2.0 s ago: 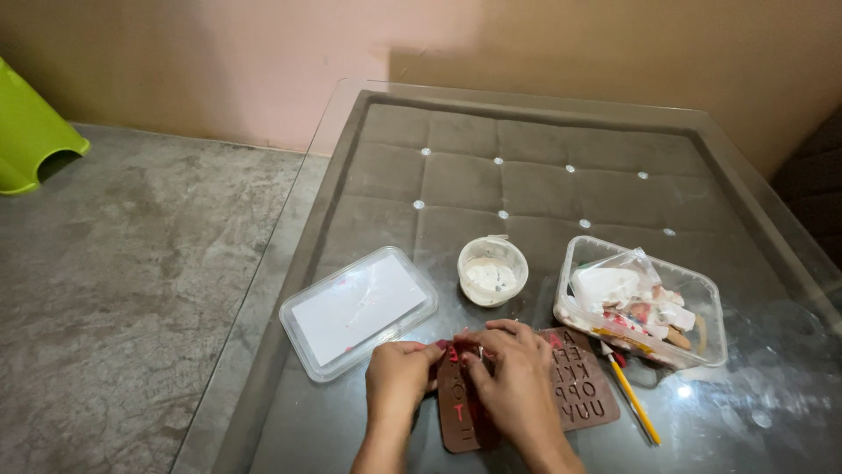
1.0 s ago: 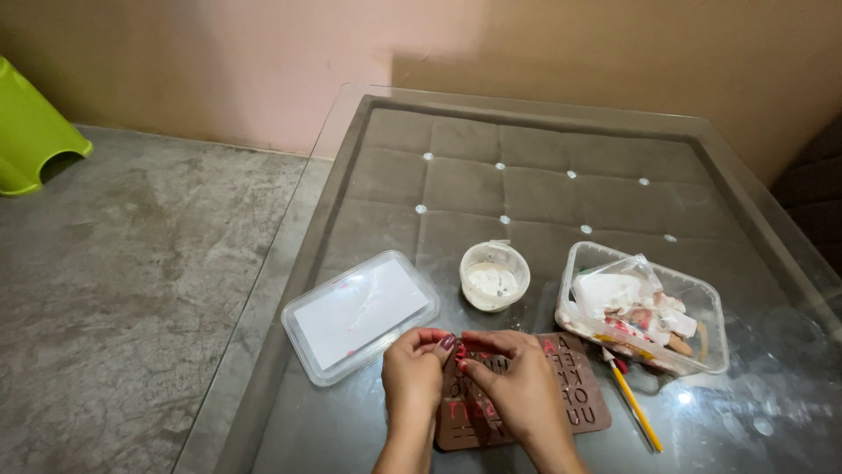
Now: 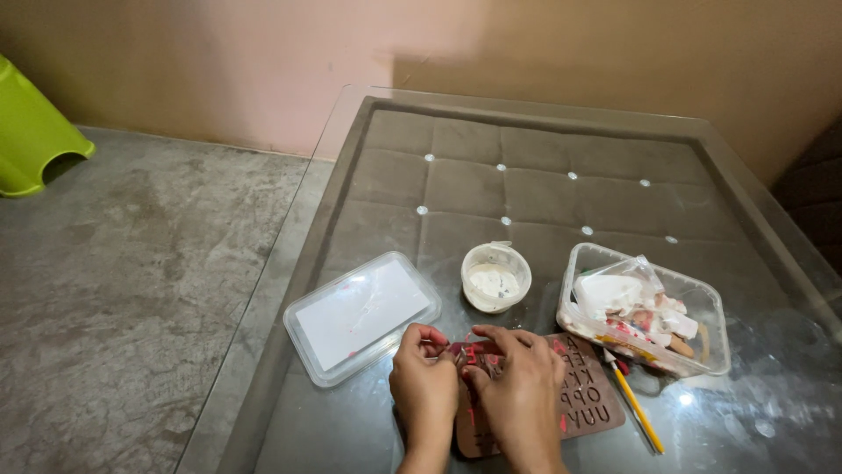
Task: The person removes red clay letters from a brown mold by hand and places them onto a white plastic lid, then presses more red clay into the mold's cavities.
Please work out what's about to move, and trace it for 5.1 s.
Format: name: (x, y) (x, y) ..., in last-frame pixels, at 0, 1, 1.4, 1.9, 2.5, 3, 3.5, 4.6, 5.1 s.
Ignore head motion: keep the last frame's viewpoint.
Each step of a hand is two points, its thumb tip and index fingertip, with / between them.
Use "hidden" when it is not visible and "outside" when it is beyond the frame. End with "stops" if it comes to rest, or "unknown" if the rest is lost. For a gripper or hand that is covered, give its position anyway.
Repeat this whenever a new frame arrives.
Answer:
brown silicone alphabet mold: (539, 394) (540, 392) (538, 392) (542, 393) (543, 393) (543, 393) (543, 392) (524, 384) (524, 384)
red clay letter E: (470, 353) (472, 351) (473, 350) (487, 348) (490, 352) (489, 351) (487, 351) (464, 348) (462, 345)
left hand: (442, 352)/(439, 343) (453, 352)/(433, 349) (452, 349)/(435, 349) (460, 348)/(444, 347) (467, 350)/(452, 347) (462, 347)/(447, 346) (462, 347)/(445, 353) (440, 335)/(466, 328) (450, 335)/(460, 319)
right hand: (467, 374)/(478, 324) (481, 356)/(488, 327) (481, 358)/(489, 325) (500, 356)/(498, 330) (502, 359)/(503, 333) (504, 355)/(500, 334) (501, 359)/(500, 336) (504, 336)/(511, 307) (485, 358)/(483, 337)

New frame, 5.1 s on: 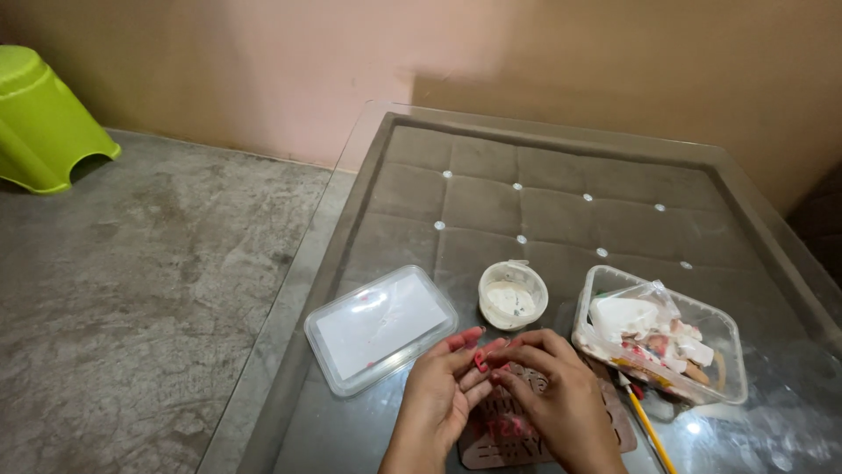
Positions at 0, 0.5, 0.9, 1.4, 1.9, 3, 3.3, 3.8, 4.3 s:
red clay letter E: (480, 361) (477, 364) (429, 362) (366, 331) (371, 329) hidden hidden (378, 333) (378, 333)
left hand: (467, 350)/(477, 334) (458, 344)/(471, 332) (390, 313)/(396, 304) (312, 309)/(332, 297) (328, 320)/(343, 313) (356, 303)/(362, 294) (372, 294)/(380, 276) (404, 292)/(411, 280) (405, 291)/(413, 276)
right hand: (503, 375)/(501, 354) (497, 379)/(497, 361) (442, 366)/(444, 356) (382, 333)/(381, 323) (392, 332)/(390, 323) (399, 335)/(393, 325) (443, 321)/(433, 296) (626, 273)/(624, 238) (603, 272)/(597, 242)

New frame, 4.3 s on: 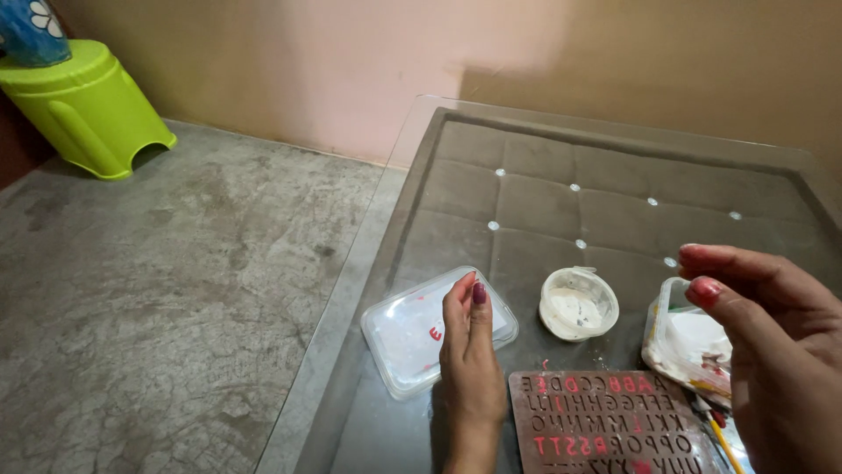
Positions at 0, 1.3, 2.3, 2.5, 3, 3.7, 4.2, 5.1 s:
brown silicone alphabet mold: (608, 427) (608, 427) (584, 427) (584, 427) (583, 428) (601, 437) (610, 436) (612, 436)
red clay letter E: (541, 384) (541, 384) (541, 384) (541, 384) (541, 384) (541, 384) (541, 384) (567, 393)
left hand: (474, 293)/(475, 277) (588, 372)/(568, 349) (515, 387)/(495, 366) (510, 386)/(493, 369) (508, 392)/(499, 376) (507, 393)/(507, 392) (537, 406)/(528, 391) (534, 394)/(542, 387)
right hand: (707, 288)/(699, 254) (716, 414)/(694, 384) (643, 413)/(653, 390) (645, 413)/(652, 393) (644, 417)/(650, 396) (600, 409)/(598, 381) (563, 414)/(560, 380) (566, 418)/(565, 383)

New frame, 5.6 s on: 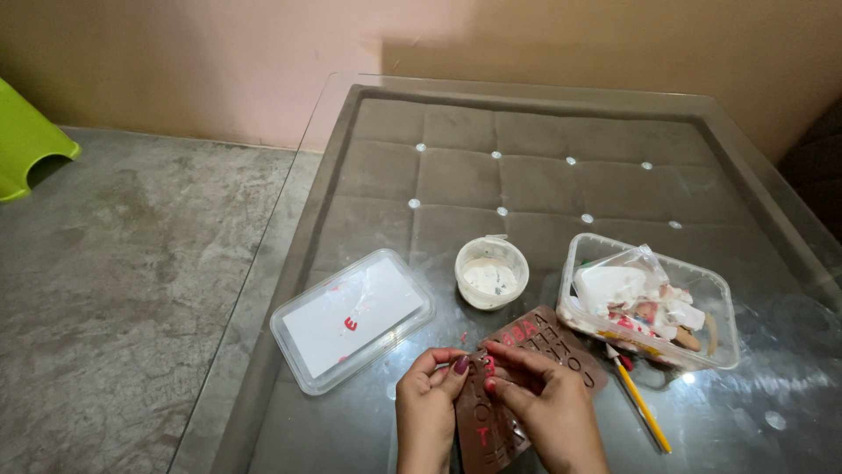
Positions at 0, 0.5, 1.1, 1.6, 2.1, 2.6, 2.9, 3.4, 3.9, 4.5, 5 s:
red clay letter E: (488, 363) (485, 363) (484, 357) (492, 363) (501, 369) (498, 365) (498, 364) (499, 367) (504, 365) (503, 361) (467, 364)
left hand: (462, 362)/(467, 357) (461, 360)/(460, 362) (461, 357)/(463, 359) (466, 359)/(468, 361) (471, 369)/(471, 361) (469, 362)/(469, 359) (469, 362)/(468, 354) (466, 365)/(469, 357) (468, 364)/(470, 358) (451, 343)/(448, 339) (439, 342)/(463, 330)
right hand: (494, 384)/(490, 349) (491, 382)/(496, 349) (493, 383)/(494, 351) (493, 381)/(497, 352) (506, 381)/(499, 357) (520, 384)/(502, 356) (516, 382)/(500, 357) (506, 373)/(497, 356) (517, 369)/(504, 355) (510, 368)/(506, 350) (497, 370)/(495, 336)

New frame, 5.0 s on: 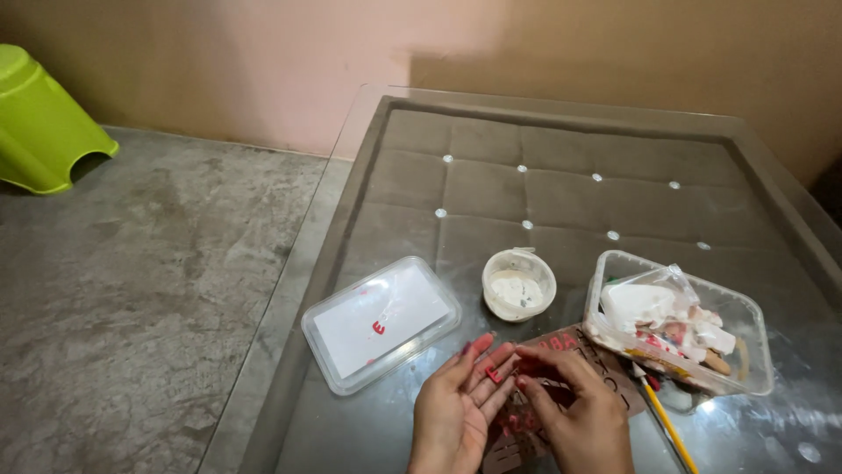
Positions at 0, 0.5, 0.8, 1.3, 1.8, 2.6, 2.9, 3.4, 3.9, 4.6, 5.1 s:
red clay letter E: (493, 375) (494, 376) (491, 373) (387, 313) stops
left hand: (464, 352)/(487, 341) (478, 362)/(488, 337) (467, 351)/(481, 334) (296, 317)/(313, 303) (298, 314)/(321, 305) (398, 318)/(409, 306) (424, 318)/(436, 305) (435, 318)/(443, 308) (436, 319)/(444, 308) (445, 322)/(452, 311) (399, 304)/(423, 279)
right hand: (523, 383)/(522, 349) (506, 389)/(505, 370) (507, 386)/(505, 367) (390, 315)/(388, 305) (392, 322)/(390, 312) (526, 285)/(521, 274) (660, 316)/(679, 308) (691, 354)/(686, 346) (693, 356)/(691, 351) (683, 332)/(678, 338) (549, 267)/(545, 257)

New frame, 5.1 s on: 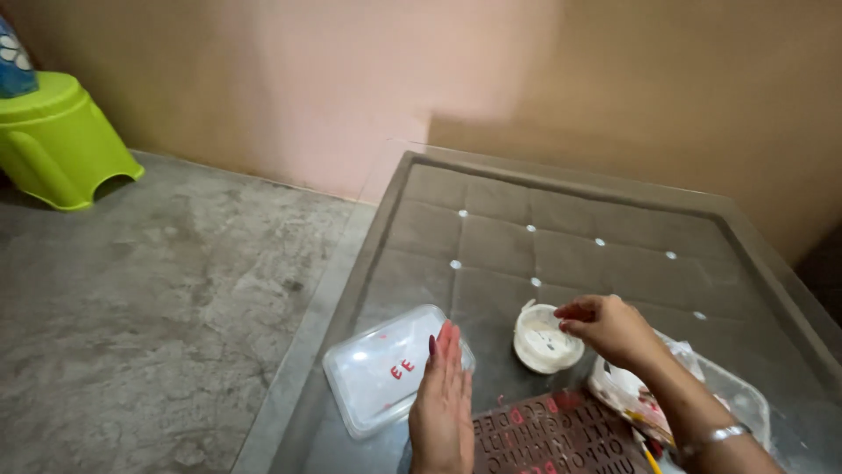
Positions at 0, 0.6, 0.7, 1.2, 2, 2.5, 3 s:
left hand: (428, 352)/(447, 328) (472, 358)/(494, 338) (484, 361)/(504, 342) (540, 381)/(551, 362) (482, 351)/(506, 333) (449, 341)/(477, 317) (400, 332)/(428, 303)
right hand: (565, 326)/(560, 316) (638, 343)/(628, 339) (666, 363)/(661, 356) (717, 449)/(714, 444) (656, 347)/(684, 345) (605, 286)/(602, 276) (545, 302)/(546, 293)

